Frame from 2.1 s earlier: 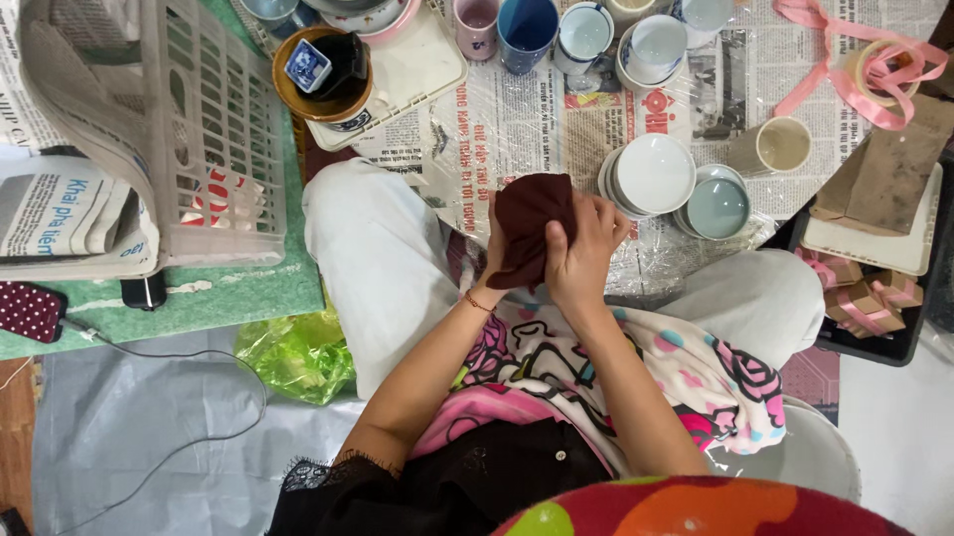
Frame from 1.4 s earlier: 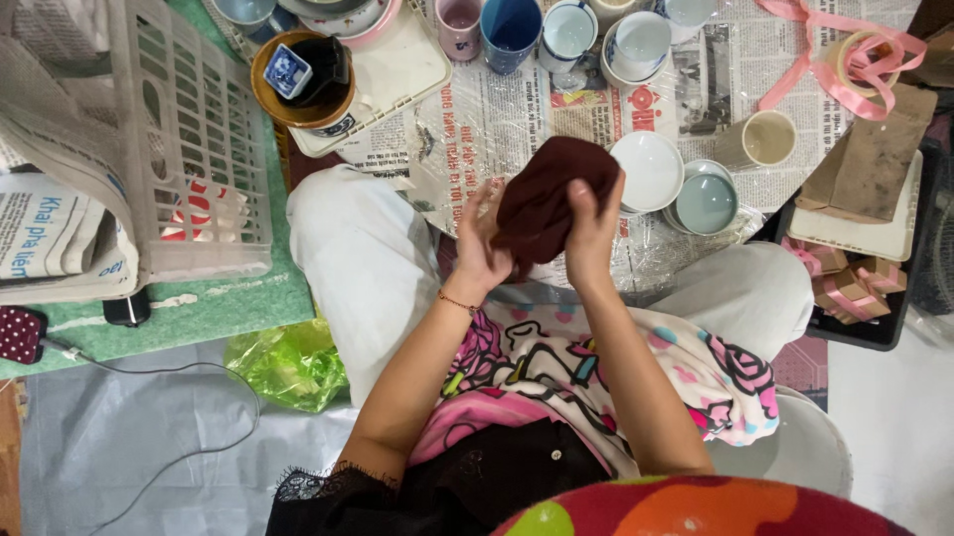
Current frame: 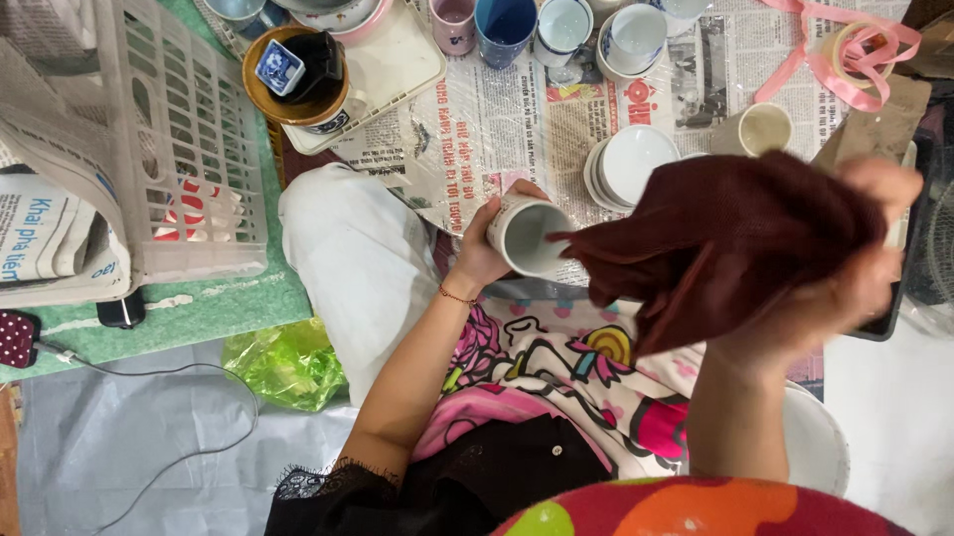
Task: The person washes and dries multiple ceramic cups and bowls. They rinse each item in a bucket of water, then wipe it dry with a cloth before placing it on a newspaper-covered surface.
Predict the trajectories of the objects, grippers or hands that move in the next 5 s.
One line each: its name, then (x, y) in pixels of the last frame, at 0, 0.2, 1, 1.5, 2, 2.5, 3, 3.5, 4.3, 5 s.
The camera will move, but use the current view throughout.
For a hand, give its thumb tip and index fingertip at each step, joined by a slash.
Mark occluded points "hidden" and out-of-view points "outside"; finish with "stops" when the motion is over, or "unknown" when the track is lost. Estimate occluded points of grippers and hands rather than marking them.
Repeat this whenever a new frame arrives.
dark maroon cloth: (723, 238) (576, 247) (551, 231) (558, 232) (559, 265) (548, 239) hidden hidden (592, 237) (613, 273)
white cup with black calligraphy: (528, 235) (510, 224) (509, 238) (526, 248) (522, 260) (523, 232) (535, 237) (537, 250) (530, 231) (516, 245)
left hand: (493, 195)/(538, 198) (499, 194)/(537, 195) (494, 204)/(523, 199) (530, 237)/(546, 211) (530, 227)/(559, 227) (519, 191)/(548, 202) (524, 208)/(531, 208) (530, 210)/(537, 221) (510, 194)/(530, 202) (494, 204)/(535, 212)
right hand: (851, 241)/(805, 204) (629, 271)/(624, 238) (570, 282)/(580, 245) (583, 269)/(574, 251) (590, 266)/(584, 182) (608, 289)/(563, 250) (562, 252)/(556, 243) (579, 281)/(560, 269) (624, 235)/(609, 215) (656, 278)/(674, 247)

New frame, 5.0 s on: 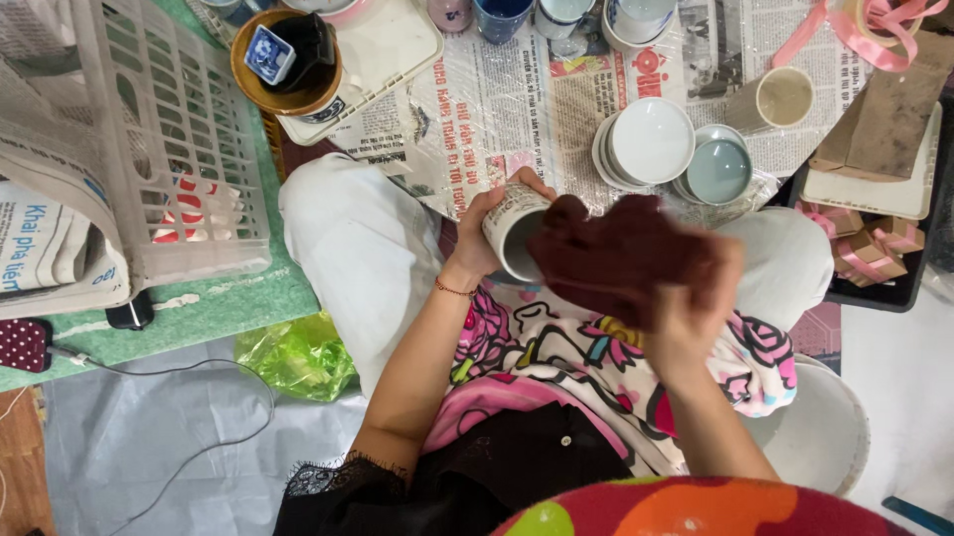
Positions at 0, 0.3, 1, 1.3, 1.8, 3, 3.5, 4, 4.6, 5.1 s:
dark maroon cloth: (619, 259) (527, 252) hidden hidden hidden (548, 241) (591, 196) (592, 192) (554, 166) (562, 166)
white cup with black calligraphy: (519, 231) (517, 216) (534, 229) (526, 242) (553, 233) (530, 271) (546, 197) (552, 195) (538, 225) (522, 198)
left hand: (495, 188)/(538, 196) (501, 191)/(529, 195) (529, 231)/(519, 200) (514, 198)/(530, 211) (550, 252)/(538, 209) (529, 253)/(530, 189) (560, 224)/(505, 161) (560, 222)/(552, 186) (540, 229)/(523, 170) (520, 211)/(505, 139)
right hand: (664, 263)/(683, 231) (525, 315)/(543, 250) (534, 262)/(528, 242) (565, 291)/(535, 257) (556, 276)/(559, 238) (564, 277)/(560, 226) (568, 220)/(592, 177) (568, 224)/(575, 207) (540, 172)/(551, 153) (552, 176)/(568, 144)

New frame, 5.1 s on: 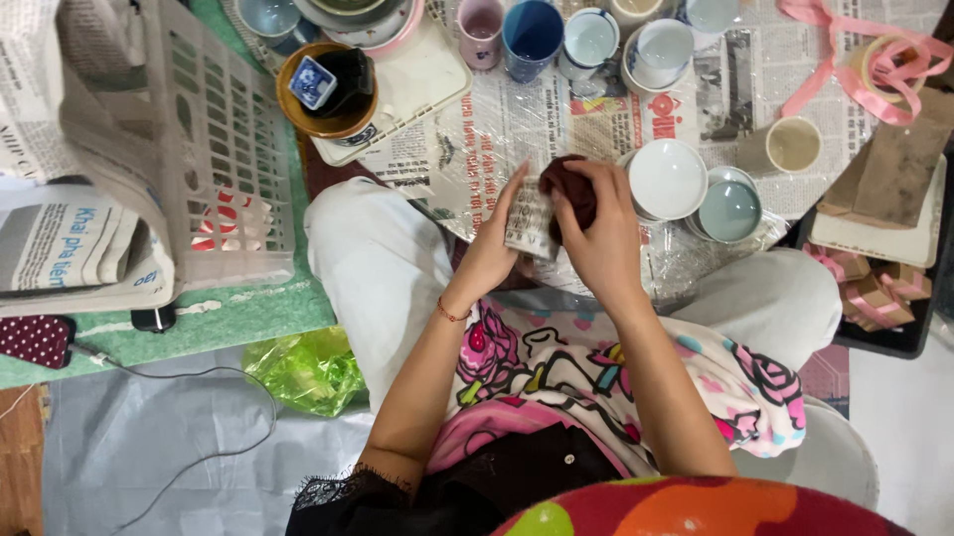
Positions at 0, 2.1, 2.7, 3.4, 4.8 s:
dark maroon cloth: (568, 194) (565, 261) stops
white cup with black calligraphy: (534, 217) outside outside stops
small pink cup: (479, 31) (479, 31) outside outside outside
left hand: (531, 231)/(517, 163) outside (457, 28)/outside (284, 31)/outside (460, 58)/(471, 21)
right hand: (562, 197)/(577, 168) outside (466, 20)/outside outside outside

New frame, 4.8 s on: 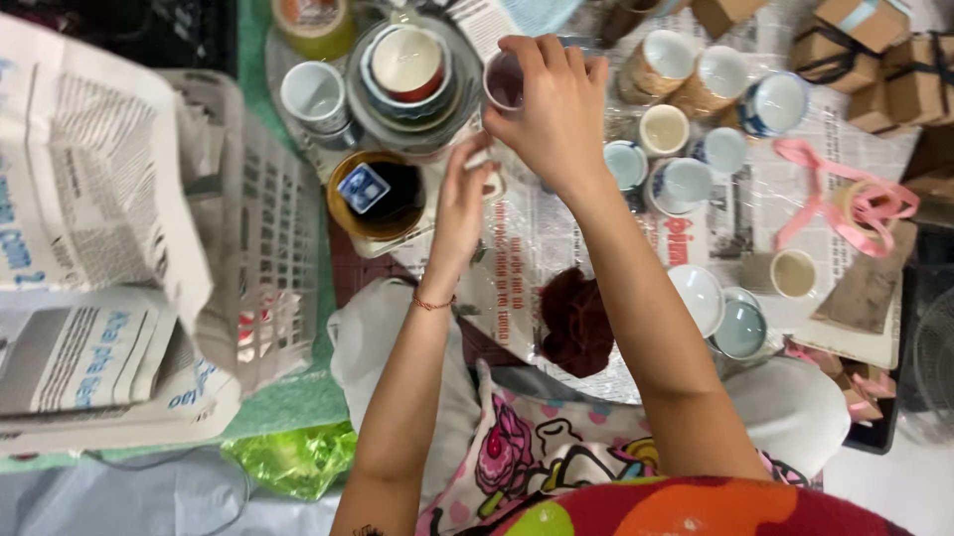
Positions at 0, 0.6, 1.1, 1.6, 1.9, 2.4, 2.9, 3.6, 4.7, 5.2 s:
small pink cup: (507, 83) (544, 126) (523, 146) (539, 155) (587, 170) stops
ribbed beige cup: (781, 274) (781, 274) (781, 274) (781, 274) (781, 274) (771, 281) (761, 251) (708, 251) (711, 229) (711, 229)
blue ceramic cup: (576, 164) (576, 164) (576, 164) (576, 164) (576, 164) (576, 164) (576, 164) (530, 189) (700, 356) outside
left hand: (479, 166)/(485, 136) (518, 186)/(514, 154) (507, 183)/(517, 173) (505, 184)/(511, 176) (538, 198)/(545, 181) (611, 258)/(631, 250) (604, 256)/(618, 239) (550, 227)/(542, 205) (683, 373)/(709, 373) outside/(862, 529)
right hand: (490, 114)/(502, 44) (518, 139)/(536, 93) (507, 162)/(511, 120) (511, 172)/(515, 122) (690, 203)/(702, 168) (748, 293)/(799, 260) (741, 266)/(805, 227) (695, 264)/(743, 232) (696, 356)/(776, 307) outside

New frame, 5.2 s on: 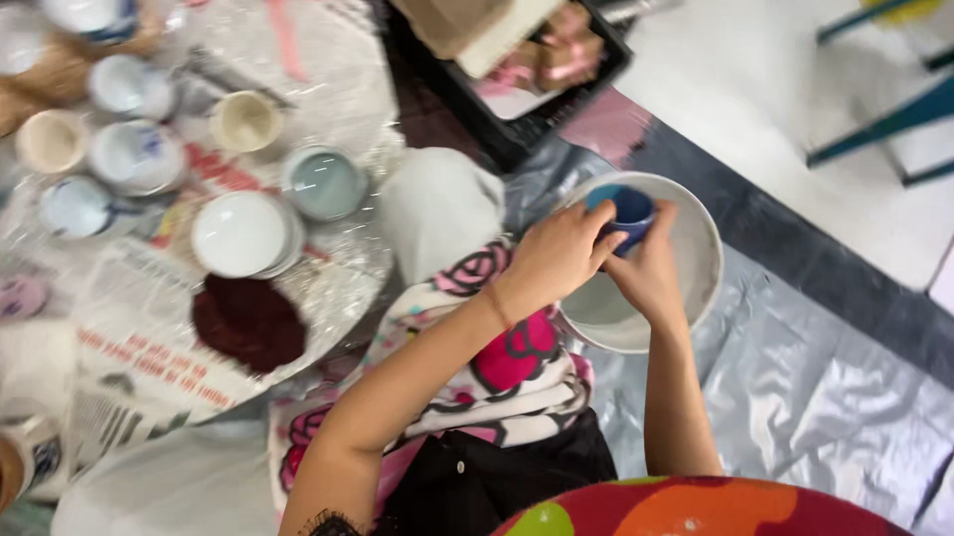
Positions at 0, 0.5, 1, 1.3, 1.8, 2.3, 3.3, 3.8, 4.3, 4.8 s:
blue ceramic cup: (620, 216) (608, 214) (593, 211) (587, 226) (616, 230) (611, 228) (599, 224) (604, 228) (593, 235) (584, 240)
left hand: (611, 246)/(596, 224) (606, 245)/(590, 222) (588, 248)/(563, 217) (564, 236)/(565, 220) (611, 264)/(604, 260) (579, 243)/(567, 225) (585, 262)/(574, 228) (583, 267)/(587, 231) (576, 247)/(557, 225) (562, 248)/(559, 236)
right hand: (596, 243)/(645, 203) (593, 234)/(608, 217) (584, 214)/(580, 226) (577, 221)/(572, 233) (603, 222)/(591, 240) (580, 220)/(570, 223) (581, 208)/(571, 223) (589, 210)/(570, 233) (569, 217)/(568, 243) (575, 232)/(573, 248)

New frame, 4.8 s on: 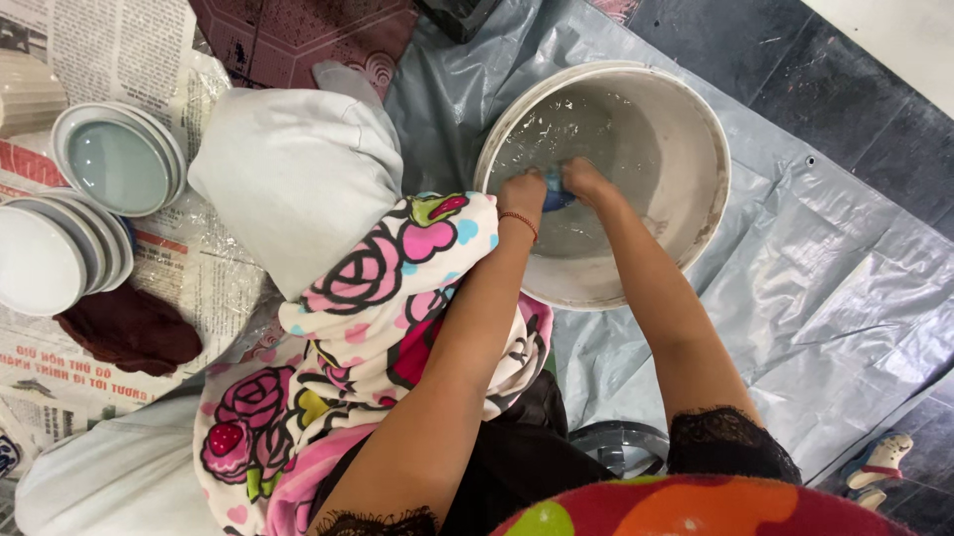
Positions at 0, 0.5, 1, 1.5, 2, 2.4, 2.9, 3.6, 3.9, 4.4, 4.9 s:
dark maroon cloth: (131, 329) (131, 329) (131, 329) (131, 329) (131, 329) (131, 329) (131, 329) (131, 329) (131, 329) (131, 329) (192, 364)
blue ceramic cup: (555, 189) (559, 155) (565, 188) (550, 137) (556, 139) (611, 186) (671, 198) (670, 187) (609, 324) (68, 499) (116, 445)
left hand: (533, 185)/(529, 168) (563, 187)/(548, 177) (541, 172)/(544, 150) (568, 165)/(542, 149) (539, 181)/(532, 161) (579, 206)/(577, 193) (577, 202)/(577, 183) (631, 240)/(626, 227) (537, 457)/(539, 444) (86, 463)/(49, 464) (133, 406)/(130, 391)
right hand: (553, 153)/(554, 171) (565, 124)/(561, 135) (558, 147)/(551, 157) (563, 111)/(556, 118) (543, 141)/(556, 148) (589, 194)/(639, 180) (650, 215)/(683, 180) (658, 220)/(699, 156) (625, 346)/(646, 193) (123, 532)/(22, 463) (156, 474)/(78, 411)

